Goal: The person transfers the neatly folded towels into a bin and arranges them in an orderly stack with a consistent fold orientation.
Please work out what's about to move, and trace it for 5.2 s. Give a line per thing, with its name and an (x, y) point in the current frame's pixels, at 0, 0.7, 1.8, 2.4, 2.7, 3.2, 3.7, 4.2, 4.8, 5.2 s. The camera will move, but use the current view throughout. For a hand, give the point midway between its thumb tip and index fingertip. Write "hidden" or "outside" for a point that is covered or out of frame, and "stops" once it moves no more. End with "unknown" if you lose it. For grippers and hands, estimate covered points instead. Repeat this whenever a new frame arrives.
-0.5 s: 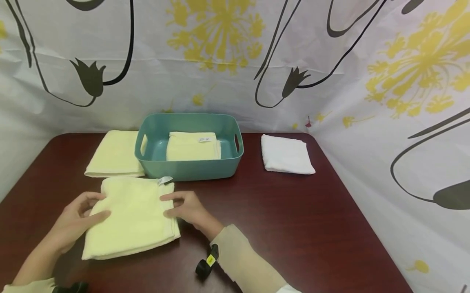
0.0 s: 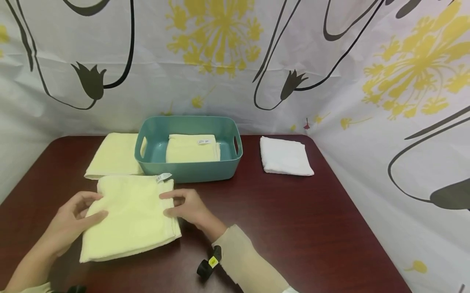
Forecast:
folded yellow towel: (133, 216) (129, 211) (139, 196) (155, 182) (165, 173) (181, 157) (189, 143) (193, 138) (195, 133) (196, 132)
left hand: (109, 206) (102, 202) (110, 187) (131, 171) (140, 163) (159, 146) (168, 131) (171, 126) (175, 121) (177, 120)
right hand: (166, 206) (166, 200) (176, 187) (192, 175) (198, 167) (212, 152) (218, 138) (220, 132) (222, 128) (221, 127)

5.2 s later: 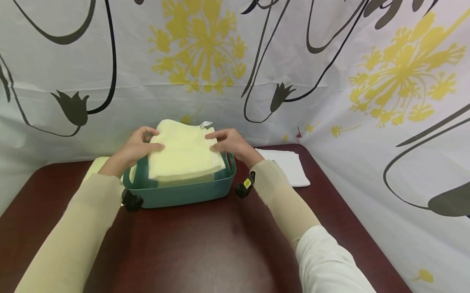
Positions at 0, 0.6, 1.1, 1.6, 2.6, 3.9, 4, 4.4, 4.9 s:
folded yellow towel: (186, 151) (184, 152) (181, 153) (181, 154) (183, 163) stops
left hand: (165, 140) (166, 144) (165, 146) (168, 150) (170, 161) (169, 167) (169, 166) (169, 164) (170, 156)
right hand: (211, 143) (207, 143) (204, 145) (203, 149) (205, 160) (208, 167) (208, 166) (208, 165) (209, 158)

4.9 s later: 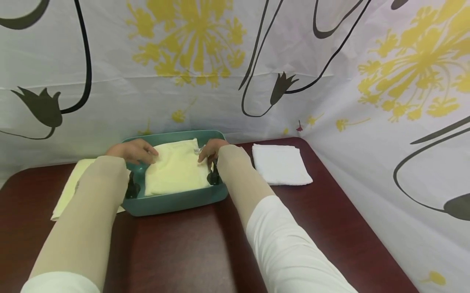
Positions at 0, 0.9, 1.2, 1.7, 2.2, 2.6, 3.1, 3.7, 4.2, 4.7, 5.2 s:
left hand: (161, 158) (162, 152) (162, 153) (167, 156) (174, 161) (185, 166) (208, 172) (242, 179) (260, 182) (272, 184) (272, 184)
right hand: (204, 157) (205, 154) (207, 152) (217, 152) (220, 152) (229, 154) (247, 159) (271, 171) (285, 176) (296, 178) (302, 174)

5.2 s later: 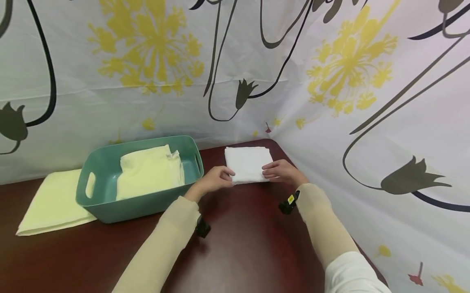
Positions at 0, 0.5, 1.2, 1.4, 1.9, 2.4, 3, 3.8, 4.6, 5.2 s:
folded white towel: (250, 164) (250, 164) (250, 164) (250, 164) (250, 164) (250, 164) (251, 165) (254, 160) (258, 157) (256, 154)
left hand: (238, 180) (238, 175) (239, 172) (237, 172) (239, 169) (240, 168) (240, 168) (242, 164) (245, 163) (242, 159)
right hand: (268, 170) (272, 165) (279, 163) (278, 163) (277, 163) (269, 166) (270, 166) (274, 161) (281, 156) (281, 153)

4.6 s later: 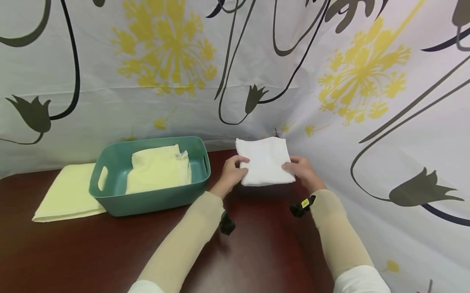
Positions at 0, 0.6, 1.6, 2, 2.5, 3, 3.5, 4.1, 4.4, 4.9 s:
folded white towel: (265, 161) (264, 158) (247, 151) (233, 153) (215, 152) (207, 154) (197, 153) (185, 156) (181, 157) (173, 159)
left hand: (252, 166) (249, 162) (231, 154) (216, 153) (198, 154) (190, 156) (180, 156) (167, 157) (162, 158) (152, 160)
right hand: (288, 162) (288, 158) (274, 151) (260, 148) (243, 146) (236, 147) (227, 147) (214, 149) (210, 149) (200, 150)

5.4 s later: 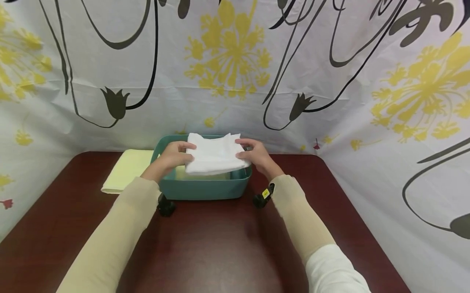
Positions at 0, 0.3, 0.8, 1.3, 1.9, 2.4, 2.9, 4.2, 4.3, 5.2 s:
folded white towel: (216, 154) (213, 153) (209, 151) (206, 151) (206, 154) (205, 158) (204, 160) stops
left hand: (199, 153) (196, 153) (190, 151) (187, 150) (187, 152) (187, 157) (188, 161) (186, 167) (187, 167) (187, 163)
right hand: (240, 148) (236, 149) (232, 146) (229, 145) (228, 151) (227, 158) (226, 162) (226, 166) (227, 165) (229, 161)

